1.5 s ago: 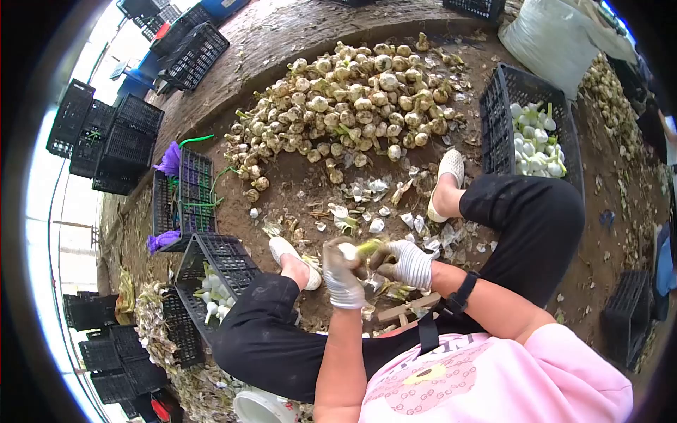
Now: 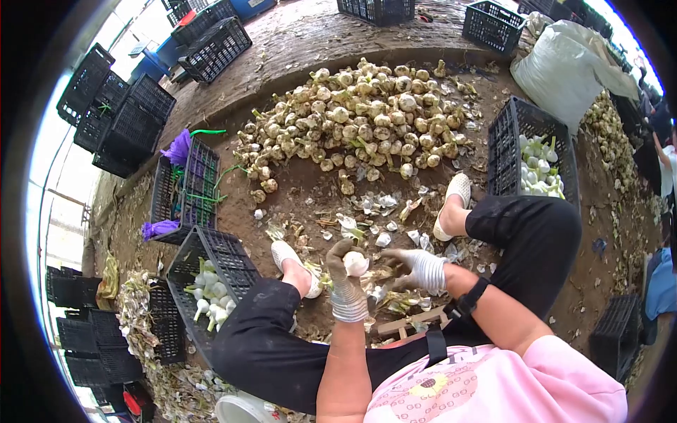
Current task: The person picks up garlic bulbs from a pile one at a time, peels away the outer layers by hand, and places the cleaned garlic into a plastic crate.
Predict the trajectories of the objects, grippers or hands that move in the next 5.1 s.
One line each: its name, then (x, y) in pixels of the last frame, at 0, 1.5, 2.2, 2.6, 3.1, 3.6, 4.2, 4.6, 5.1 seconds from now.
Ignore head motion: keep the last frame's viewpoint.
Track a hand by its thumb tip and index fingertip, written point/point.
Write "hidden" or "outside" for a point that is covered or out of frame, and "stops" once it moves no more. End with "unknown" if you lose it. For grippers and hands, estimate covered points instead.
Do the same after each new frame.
garlic bulb: (355, 263) (390, 243) (395, 246) (390, 262) (390, 258) (537, 161) hidden hidden hidden
garlic bulb: hidden hidden hidden hidden hidden hidden hidden (362, 188) (355, 262)
left hand: (328, 259)/(345, 242) (357, 259)/(344, 246) (367, 233)/(367, 227) (386, 240)/(392, 252) (399, 253)/(386, 242) (377, 238)/(373, 237) (369, 156)/(354, 148) (368, 190)/(354, 181) (371, 282)/(343, 254)
right hand: (392, 285)/(383, 256) (401, 244)/(387, 243) (402, 250)/(389, 250) (394, 274)/(386, 278) (391, 267)/(382, 265) (479, 201)/(464, 187) (410, 221)/(404, 216) (410, 218)/(407, 215) (368, 252)/(360, 247)

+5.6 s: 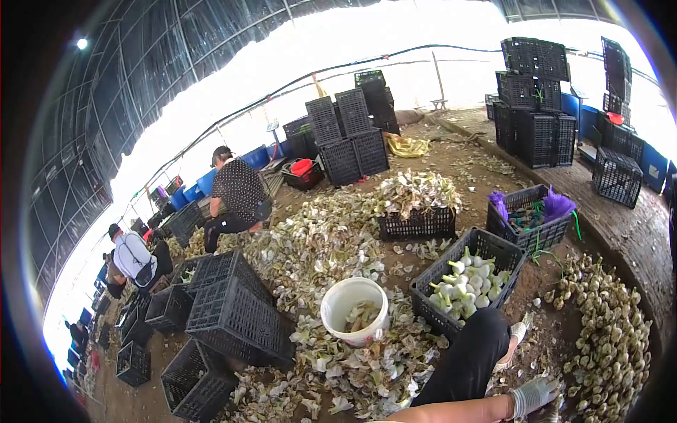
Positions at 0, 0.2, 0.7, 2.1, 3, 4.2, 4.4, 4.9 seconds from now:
garlic bulb: (549, 392) (548, 392) (548, 391) (546, 383) (558, 408) (571, 410) (569, 415) (567, 386)
left hand: (545, 400)/(556, 390) (544, 398)/(556, 388) (553, 368)/(549, 376) (549, 364)/(548, 363) (555, 402)/(558, 401) (561, 400)/(568, 383) (583, 391)/(578, 393) (574, 373)/(571, 378)
right hand: (545, 401)/(545, 393) (540, 406)/(541, 397) (542, 401)/(545, 391) (546, 392)/(544, 385) (551, 411)/(557, 405) (570, 419)/(571, 406) (569, 422)/(567, 411) outside/(563, 416)

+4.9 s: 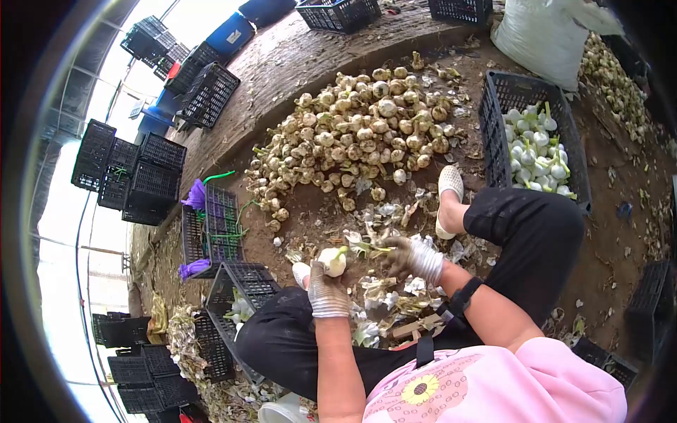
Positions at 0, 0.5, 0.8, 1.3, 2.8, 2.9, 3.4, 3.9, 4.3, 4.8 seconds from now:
garlic bulb: (332, 261) (514, 135) hidden hidden hidden hidden hidden hidden hidden hidden
garlic bulb: hidden hidden (343, 162) (373, 164) hidden hidden (358, 253) (395, 250) (390, 265) (388, 263)
left hand: (313, 260)/(325, 253) (357, 180)/(368, 186) (357, 158)/(344, 159) (378, 165)/(368, 158) unknown
right hand: (388, 259)/(382, 248) (393, 257)/(389, 255) (381, 251)/(378, 249) (401, 214)/(407, 211) unknown

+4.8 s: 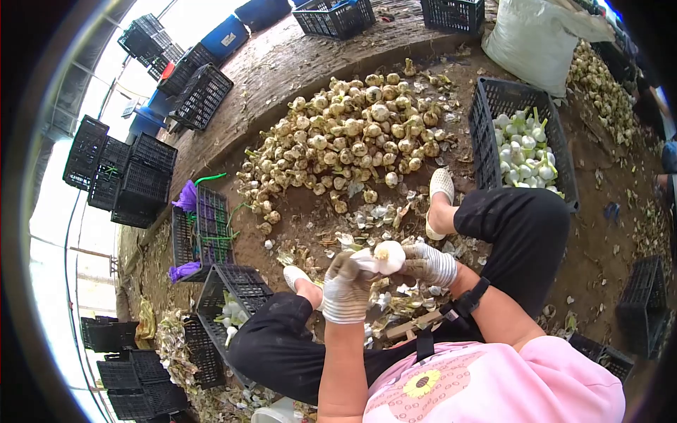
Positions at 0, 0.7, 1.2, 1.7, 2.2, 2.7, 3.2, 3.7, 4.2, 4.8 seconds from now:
garlic bulb: (387, 257) (395, 266) (460, 175) hidden hidden hidden hidden hidden hidden hidden
garlic bulb: hidden hidden hidden (334, 142) (363, 157) (363, 256) (373, 272) (356, 278) (369, 265) (378, 256)
left hand: (349, 256)/(352, 255) (357, 255)/(358, 252) (381, 256)/(382, 257) (346, 144)/(327, 132) (354, 159)/(350, 159) (375, 268)/(348, 246) (386, 284)/(360, 253) (358, 280)/(354, 259) (377, 267)/(351, 250) (362, 281)/(345, 254)
right hand: (396, 268)/(383, 261) (401, 285)/(391, 284) (440, 208)/(420, 193) (389, 233)/(382, 232) (392, 225)/(390, 219) (377, 253)/(374, 243) (380, 248)/(373, 244) (378, 273)/(372, 263) (383, 266)/(377, 253) (379, 270)/(370, 248)

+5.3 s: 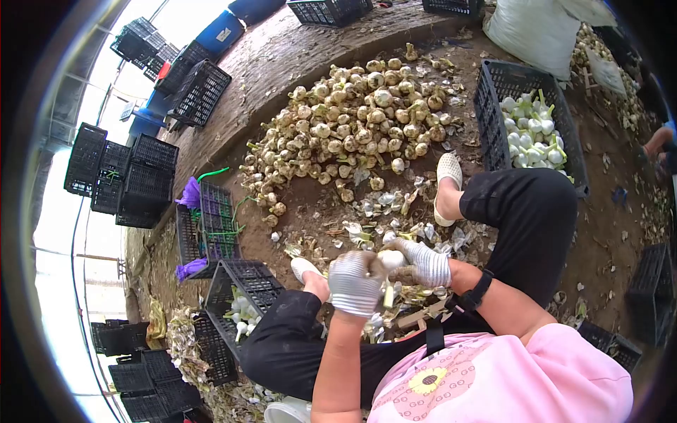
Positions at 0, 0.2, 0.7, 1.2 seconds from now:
garlic bulb: (389, 261) (389, 264) (380, 252) (364, 277)
left hand: (371, 260)/(371, 256) (352, 258)/(351, 257) (293, 264)/(287, 257) (339, 269)/(341, 267)
right hand: (389, 280)/(380, 253) (395, 277)/(380, 249) (390, 259)/(375, 253) (373, 287)/(363, 269)

